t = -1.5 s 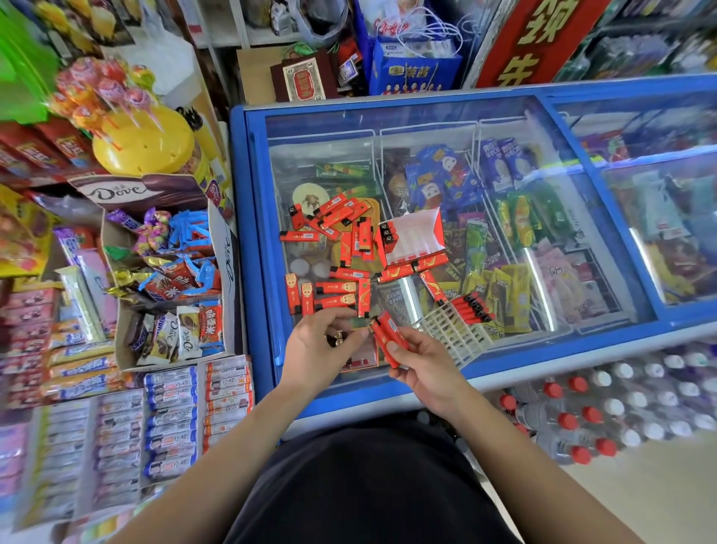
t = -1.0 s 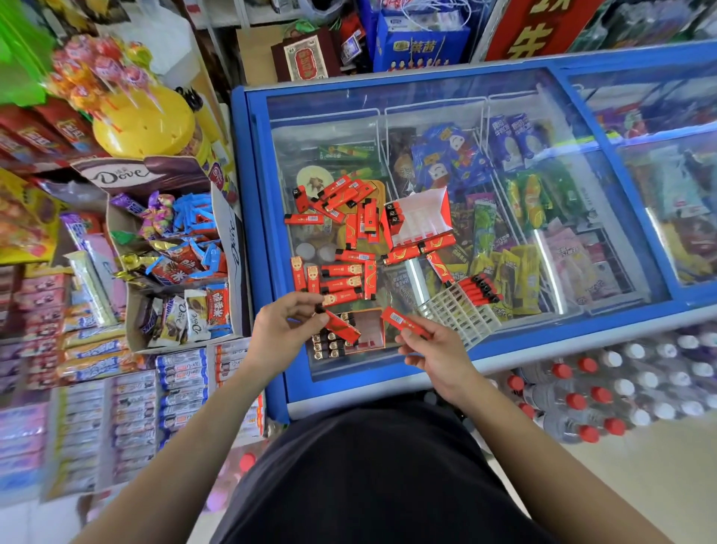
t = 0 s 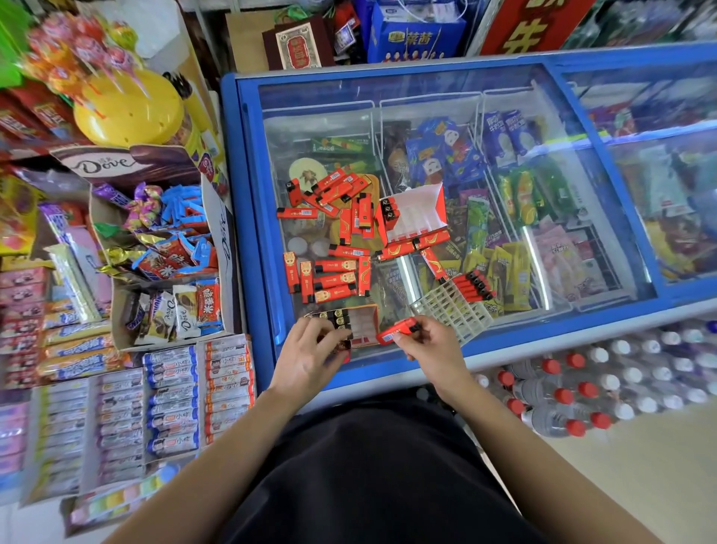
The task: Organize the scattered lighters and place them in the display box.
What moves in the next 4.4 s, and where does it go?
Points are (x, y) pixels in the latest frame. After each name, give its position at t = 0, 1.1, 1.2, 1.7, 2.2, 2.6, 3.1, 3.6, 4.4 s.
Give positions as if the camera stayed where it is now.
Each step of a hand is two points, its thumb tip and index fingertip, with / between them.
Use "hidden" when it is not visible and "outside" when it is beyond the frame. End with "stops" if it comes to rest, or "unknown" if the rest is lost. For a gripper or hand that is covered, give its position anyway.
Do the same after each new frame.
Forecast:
white plastic grid tray: (454, 312) (454, 312) (454, 312) (454, 312) (454, 312) (454, 312) (454, 312) (458, 314) (407, 315)
red lighter with black top: (399, 330) (356, 356) (357, 356) (381, 349) (477, 326) (495, 308) (486, 300) (485, 305) (439, 319)
left hand: (343, 348)/(342, 331) (343, 348)/(333, 332) (344, 349)/(335, 334) (338, 349)/(334, 341) (345, 346)/(343, 347) (352, 350)/(348, 305) stops
right hand: (395, 337)/(398, 336) (345, 359)/(350, 361) (345, 357)/(350, 359) (370, 345)/(374, 345) (476, 324)/(482, 322) (502, 310)/(518, 299) (490, 307)/(500, 297) (480, 305)/(489, 296) (431, 330)/(434, 316)

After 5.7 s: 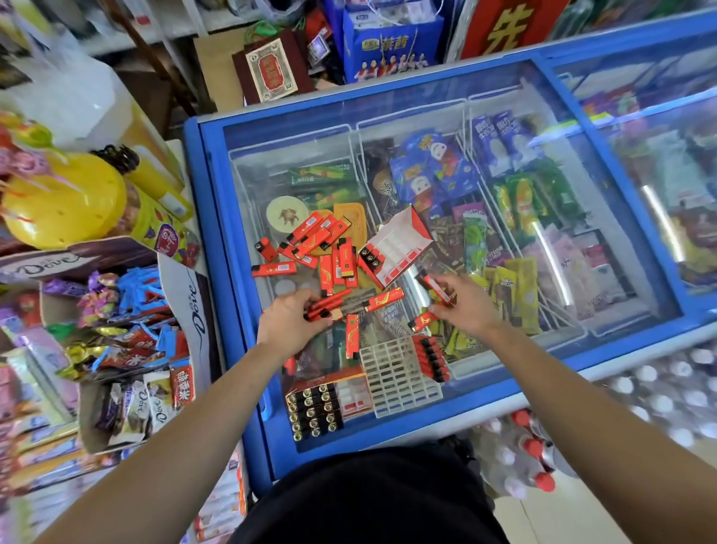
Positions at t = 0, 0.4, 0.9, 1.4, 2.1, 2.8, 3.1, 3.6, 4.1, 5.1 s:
bunch of red cartoon-print lighters: (325, 305) (326, 295) (334, 300) (320, 322) (303, 370) (309, 380) (304, 382) (302, 383) (310, 389) (317, 397)
small bunch of red lighters: (436, 288) (432, 311) (440, 284) (399, 309) (366, 379) (355, 381) (370, 376) (361, 395) hidden hidden
left hand: (332, 316)/(319, 302) (334, 306)/(325, 295) (333, 308)/(329, 296) (317, 331)/(310, 317) (302, 381)/(295, 368) (309, 388)/(302, 371) (304, 391)/(296, 373) (301, 393)/(295, 378) (306, 399)/(302, 382) (312, 399)/(308, 382)
right hand: (430, 311)/(436, 283) (431, 325)/(430, 297) (433, 295)/(434, 289) (393, 328)/(391, 302) (350, 395)/(351, 387) (345, 398)/(338, 384) (357, 387)/(357, 377) (357, 404)/(350, 388) (348, 418)/(352, 380) (434, 404)/(434, 408)

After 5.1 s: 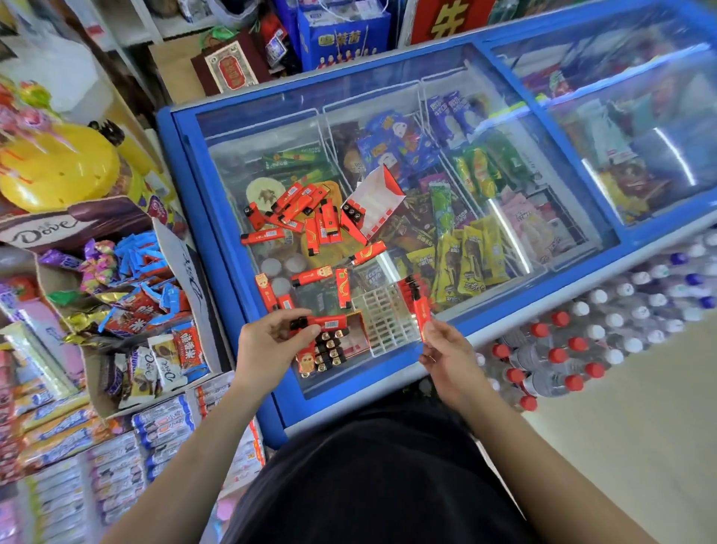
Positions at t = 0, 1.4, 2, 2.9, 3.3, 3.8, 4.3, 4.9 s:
bunch of red cartoon-print lighters: (322, 324) (337, 327) (367, 330) (338, 333) (318, 327) (358, 333) (379, 326) (329, 329)
red lighter with white label: hidden hidden hidden (387, 342) (427, 341) (434, 318) (434, 319) hidden
left hand: (317, 328)/(312, 313) (331, 330)/(323, 318) (353, 330)/(352, 322) (339, 337)/(335, 325) (318, 323)/(315, 319) (353, 332)/(352, 327) (371, 333)/(372, 320) (340, 335)/(330, 304)
right hand: (425, 327)/(425, 329) (415, 316)/(421, 317) (392, 336)/(394, 312) (384, 340)/(386, 333) (424, 336)/(427, 330) (427, 321)/(437, 318) (427, 333)/(441, 318) (436, 340)/(444, 334)

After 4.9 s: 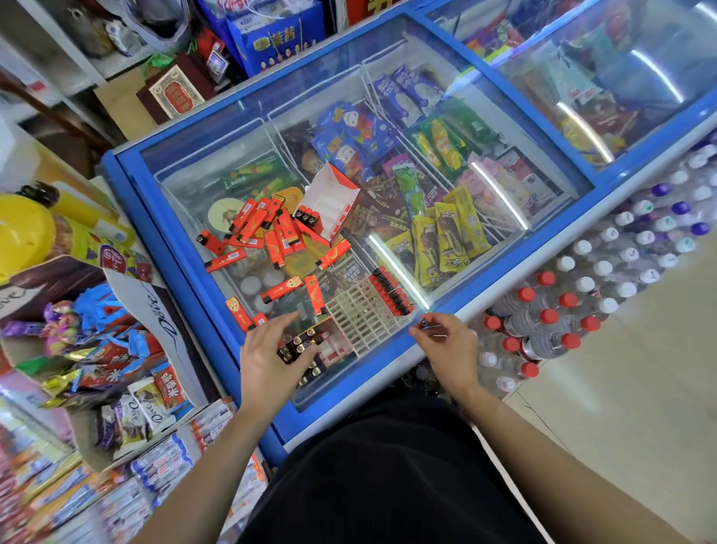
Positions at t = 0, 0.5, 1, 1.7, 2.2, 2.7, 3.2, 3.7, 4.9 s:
white plastic grid tray: (365, 314) (365, 314) (365, 314) (367, 312) (367, 313) (365, 313) (366, 311) (382, 275) (383, 274)
handful of red lighters: (273, 221) (273, 221) (273, 221) (273, 221) (273, 221) (273, 221) (273, 221) (273, 221) (249, 225)
left hand: (312, 345)/(297, 316) (315, 339)/(308, 325) (311, 343)/(308, 338) (306, 344)/(306, 339) (307, 346)/(306, 342) (308, 359)/(302, 354) (315, 343)/(312, 326) (303, 328)/(304, 322) (212, 232)/(211, 228)
right hand: (413, 330)/(420, 321) (411, 325)/(412, 318) (400, 324)/(405, 309) (396, 326)/(406, 315) (395, 329)/(406, 315) (395, 329)/(403, 317) (389, 332)/(403, 319) (410, 294)/(422, 296) (267, 261)/(240, 212)

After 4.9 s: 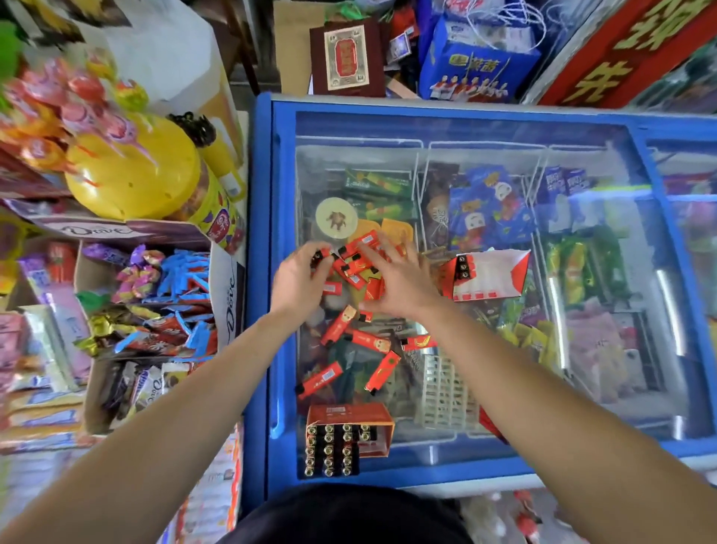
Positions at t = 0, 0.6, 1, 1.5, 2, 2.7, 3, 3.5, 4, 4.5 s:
handful of red lighters: (361, 260) (382, 279) (412, 276) (429, 370) (426, 449) outside stops
pair of red lighters: (325, 257) (356, 283) (355, 285) (375, 336) (380, 381) (334, 394) (324, 410) (364, 426) (394, 444) (397, 443)
red lighter with black top: hidden hidden hidden hidden hidden (420, 419) (459, 447) (507, 477) (508, 444) (468, 442)
left hand: (328, 255)/(328, 247) (355, 295)/(357, 270) (355, 301)/(343, 292) (379, 348)/(377, 342) (405, 398)/(401, 383) (355, 415)/(347, 396) (341, 425)/(335, 413) (379, 449)/(370, 425) (405, 470)/(397, 444) (407, 469)/(402, 442)
right hand: (358, 309)/(361, 243) (378, 296)/(388, 270) (399, 285)/(409, 282) (406, 359)/(401, 343) (390, 414)/(386, 389) (425, 419)/(420, 429) (454, 448)/(457, 454) (506, 465)/(512, 471) (501, 444)/(502, 431) (475, 446)/(494, 439)

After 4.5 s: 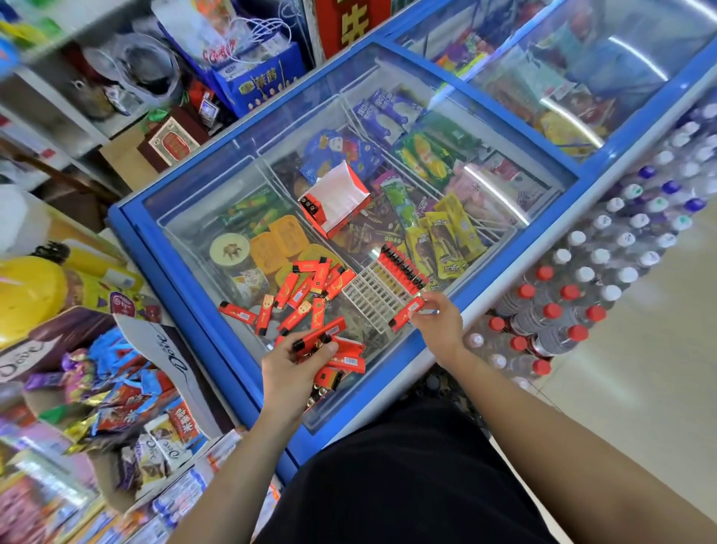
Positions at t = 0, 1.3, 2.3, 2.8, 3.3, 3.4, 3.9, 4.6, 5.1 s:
handful of red lighters: (346, 356) (346, 356) (346, 356) (339, 326) (349, 303) (352, 300) (366, 298) (411, 281) (413, 282)
pair of red lighters: (318, 337) (314, 343) (330, 325) (332, 300) (336, 283) (338, 284) (348, 288) (352, 277) (356, 283)
red lighter with black top: (407, 313) (434, 287) (399, 321) hidden hidden hidden hidden hidden hidden
left hand: (335, 346)/(324, 335) (331, 351)/(321, 343) (347, 332)/(335, 326) (343, 313)/(330, 303) (344, 294)/(333, 285) (343, 295)/(337, 286) (341, 288)/(341, 272) (354, 290)/(342, 277) (356, 290)/(350, 284)
right hand: (412, 312)/(420, 296) (427, 296)/(434, 273) (414, 314)/(408, 291) (353, 327)/(345, 311) (346, 320)/(347, 309) (351, 318)/(350, 308) (375, 309)/(366, 302) (412, 294)/(409, 289) (412, 295)/(408, 290)

